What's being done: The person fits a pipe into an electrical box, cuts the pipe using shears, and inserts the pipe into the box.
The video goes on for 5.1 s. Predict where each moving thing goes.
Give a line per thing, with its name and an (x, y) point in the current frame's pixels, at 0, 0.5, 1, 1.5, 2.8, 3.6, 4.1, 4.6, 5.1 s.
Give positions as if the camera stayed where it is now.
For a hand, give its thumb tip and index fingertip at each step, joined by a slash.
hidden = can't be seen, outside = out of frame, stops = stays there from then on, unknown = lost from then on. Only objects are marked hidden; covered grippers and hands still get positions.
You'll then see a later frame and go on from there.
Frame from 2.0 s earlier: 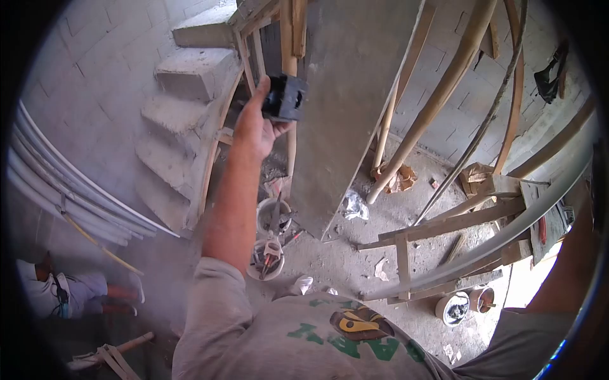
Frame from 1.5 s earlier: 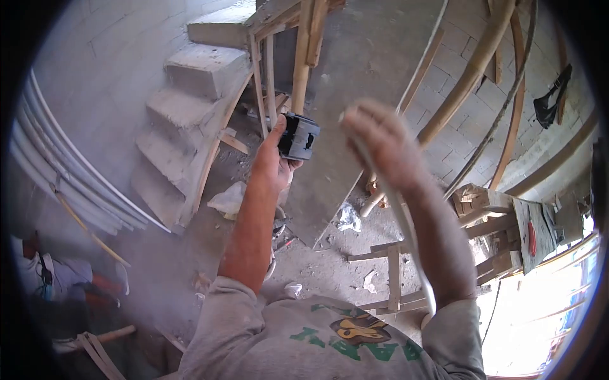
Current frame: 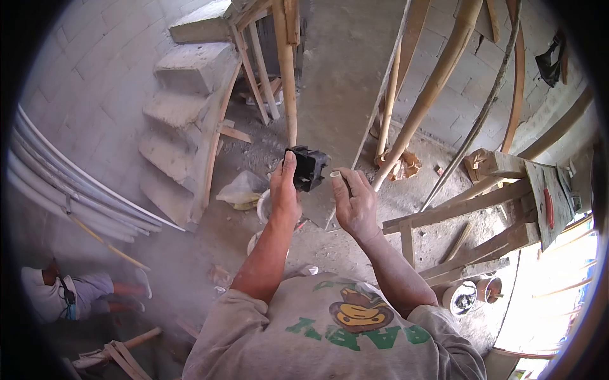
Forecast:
black electrical box: (308, 168) (314, 170) (317, 171) (319, 170) (322, 171) (323, 164) (323, 158) (318, 155) (313, 147)
white PVC pipe: (338, 178) (338, 177) (343, 172) (339, 172) (339, 175) (338, 168) (343, 166) (336, 162) (334, 159)
left hand: (287, 153)/(304, 155) (295, 153)/(311, 153) (297, 157)/(309, 155) (302, 152)/(309, 153) (305, 157)/(308, 159) (306, 148)/(308, 153) (309, 137)/(307, 141) (297, 132)/(302, 140) (293, 126)/(298, 125)
right hand: (335, 182)/(340, 172) (338, 181)/(340, 178) (343, 175)/(346, 175) (338, 177)/(341, 177) (341, 175)/(338, 181) (340, 168)/(336, 175) (344, 167)/(342, 174) (336, 163)/(336, 171) (335, 157)/(335, 164)

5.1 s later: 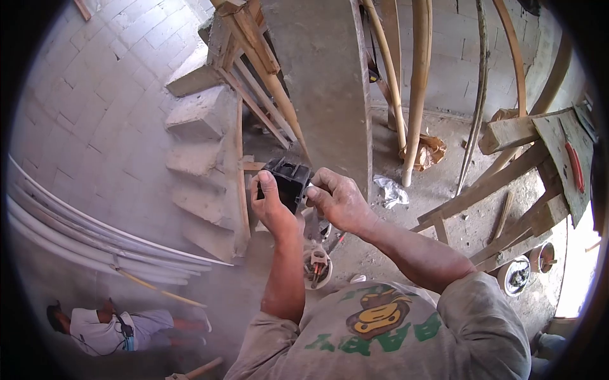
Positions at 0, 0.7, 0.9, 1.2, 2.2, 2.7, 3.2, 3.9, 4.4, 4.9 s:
black electrical box: (286, 184) (280, 184) (281, 184) (287, 188) (335, 210) (345, 204) (352, 201) (354, 209) (352, 201) (340, 204)
white PVC pipe: (310, 189) (305, 189) (306, 191) (312, 226) (359, 221) (365, 219) (377, 217) (406, 267) (375, 215) (443, 267)
left hand: (258, 174)/(271, 166) (249, 180)/(269, 167) (257, 172)/(271, 165) (266, 170)/(275, 169) (321, 192)/(323, 196) (338, 186)/(333, 183) (346, 185)/(338, 178) (354, 200)/(341, 183) (343, 189)/(338, 175) (334, 194)/(322, 175)
right hand: (308, 188)/(314, 193) (304, 192)/(309, 197) (307, 192)/(313, 192) (307, 197)/(314, 196) (353, 229)/(350, 224) (359, 223)/(367, 221) (365, 221)/(369, 218) (364, 235)/(360, 229) (360, 223)/(362, 212) (361, 225)/(357, 217)

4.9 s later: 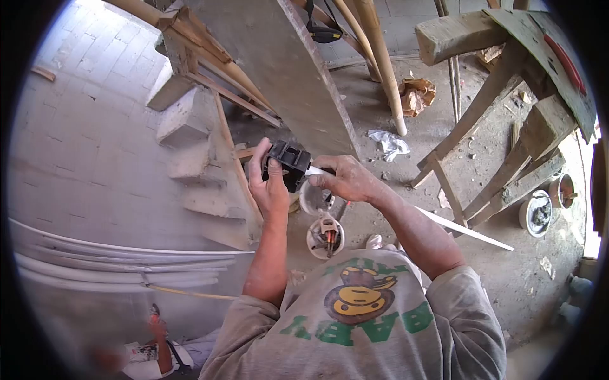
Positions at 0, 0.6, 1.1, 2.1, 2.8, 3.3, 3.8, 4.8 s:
black electrical box: (287, 165) (291, 157) (288, 164) (286, 166) (286, 161) (289, 153) (308, 155) (337, 159)
white PVC pipe: (425, 215) (419, 208) (419, 215) (417, 218) (415, 219) (423, 214) (435, 211) (453, 220)
left hand: (274, 157)/(264, 142) (304, 154)/(275, 141) (289, 147)/(276, 144) (287, 149)/(271, 147) (289, 149)/(269, 146) (299, 141)/(272, 139) (310, 139)/(292, 137) (338, 145)/(325, 140)
right hand: (314, 182)/(312, 175) (311, 176)/(314, 165) (308, 178)/(312, 171) (308, 180)/(314, 174) (306, 177)/(312, 174) (311, 167)/(316, 163) (329, 167)/(326, 154) (363, 174)/(371, 170)

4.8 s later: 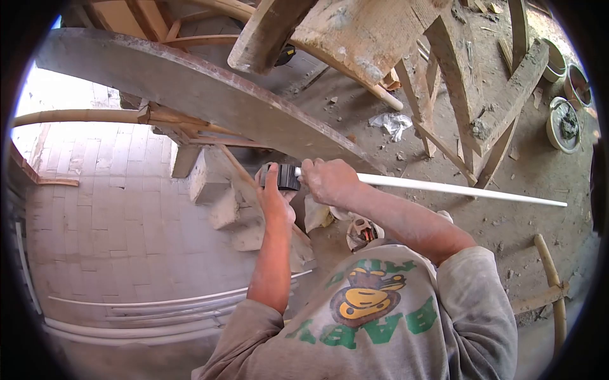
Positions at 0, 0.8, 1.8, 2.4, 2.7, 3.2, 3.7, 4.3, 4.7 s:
black electrical box: (283, 177) (252, 192) (242, 203) (238, 195) (240, 188) (241, 182) (226, 187) (211, 201) (200, 209)
white PVC pipe: (428, 186) (396, 203) (345, 223) (346, 208) (349, 200) (355, 191) (336, 198) (251, 201) (243, 204)
left hand: (273, 167)/(270, 165) (235, 201)/(238, 176) (226, 220)/(229, 191) (223, 204)/(227, 179) (223, 197)/(232, 171) (234, 184)/(233, 165) (217, 191)/(218, 170) (202, 205)/(205, 181) (191, 216)/(190, 191)
right hand: (305, 181)/(314, 174) (288, 205)/(285, 190) (271, 230)/(270, 203) (275, 214)/(277, 198) (282, 199)/(281, 186) (288, 188)/(287, 175) (277, 197)/(276, 174) (256, 212)/(259, 198) (242, 217)/(245, 209)

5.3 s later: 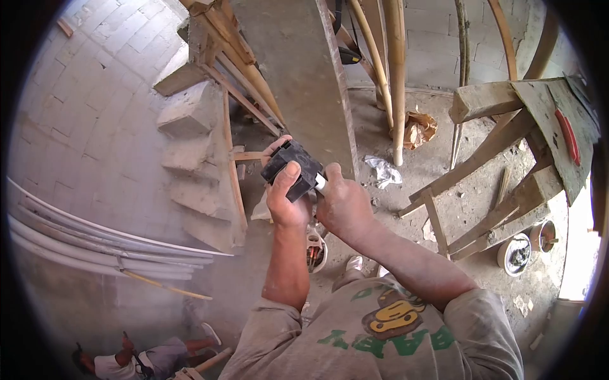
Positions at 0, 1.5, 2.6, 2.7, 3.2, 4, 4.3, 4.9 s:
black electrical box: (292, 170) (287, 196) (285, 201) (283, 202) (301, 186) (323, 167) (326, 167) (344, 152)
white PVC pipe: (321, 181) (362, 262) (355, 265) (353, 266) (370, 257) (400, 259) (419, 266) (426, 249)
red-handled shears: (566, 133) (566, 133) (566, 133) (566, 133) (566, 133) (566, 133) (566, 133) (569, 117)
left hand: (291, 166)/(285, 137) (278, 217)/(271, 155) (274, 212)/(262, 169) (273, 213)/(261, 171) (287, 213)/(270, 153) (352, 202)/(284, 147) (359, 208)/(288, 146) (385, 185)/(303, 132)
right hand: (321, 194)/(330, 179) (323, 212)/(296, 186) (309, 220)/(298, 187) (307, 221)/(294, 188) (332, 207)/(317, 169) (355, 186)/(335, 155) (364, 188)/(361, 150) (563, 117)/(564, 111)

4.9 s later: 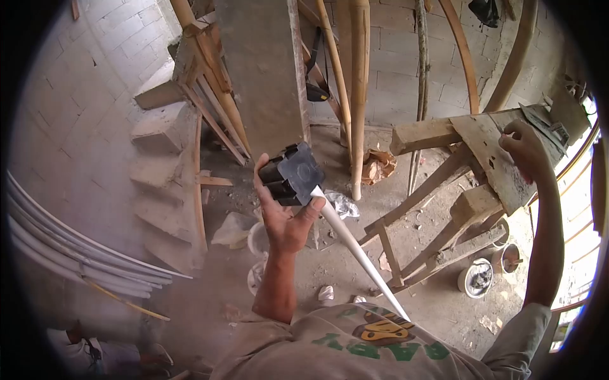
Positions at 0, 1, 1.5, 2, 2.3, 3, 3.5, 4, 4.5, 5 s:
black electrical box: (292, 175) (297, 174) (295, 179) (297, 181) (297, 182) (304, 184) (296, 183) (289, 185) (287, 186) (296, 181)
white PVC pipe: (360, 255) (362, 249) (361, 255) (361, 255) (363, 255) (365, 254) (358, 253) (347, 249) (351, 250) (363, 249)
red-handled shears: (510, 141) (357, 211) (352, 207) (374, 233) (370, 234) (381, 235) (374, 234) (372, 232) stops
left hand: (323, 201)/(262, 157) (331, 202)/(266, 157) (331, 204)/(266, 159) (326, 204)/(264, 160) (332, 208)/(265, 162) (340, 208)/(269, 159) (328, 205)/(262, 162) (322, 202)/(258, 166) (321, 207)/(253, 169) (295, 208)/(255, 167)
right hand: (502, 142)/(507, 136) (365, 232)/(351, 191) (352, 214)/(351, 211) (340, 209)/(337, 215) (341, 208)/(335, 218) (348, 206)/(343, 222) (335, 209)/(333, 216) (325, 208)/(333, 220) (327, 209)/(330, 219) (333, 207)/(329, 206)

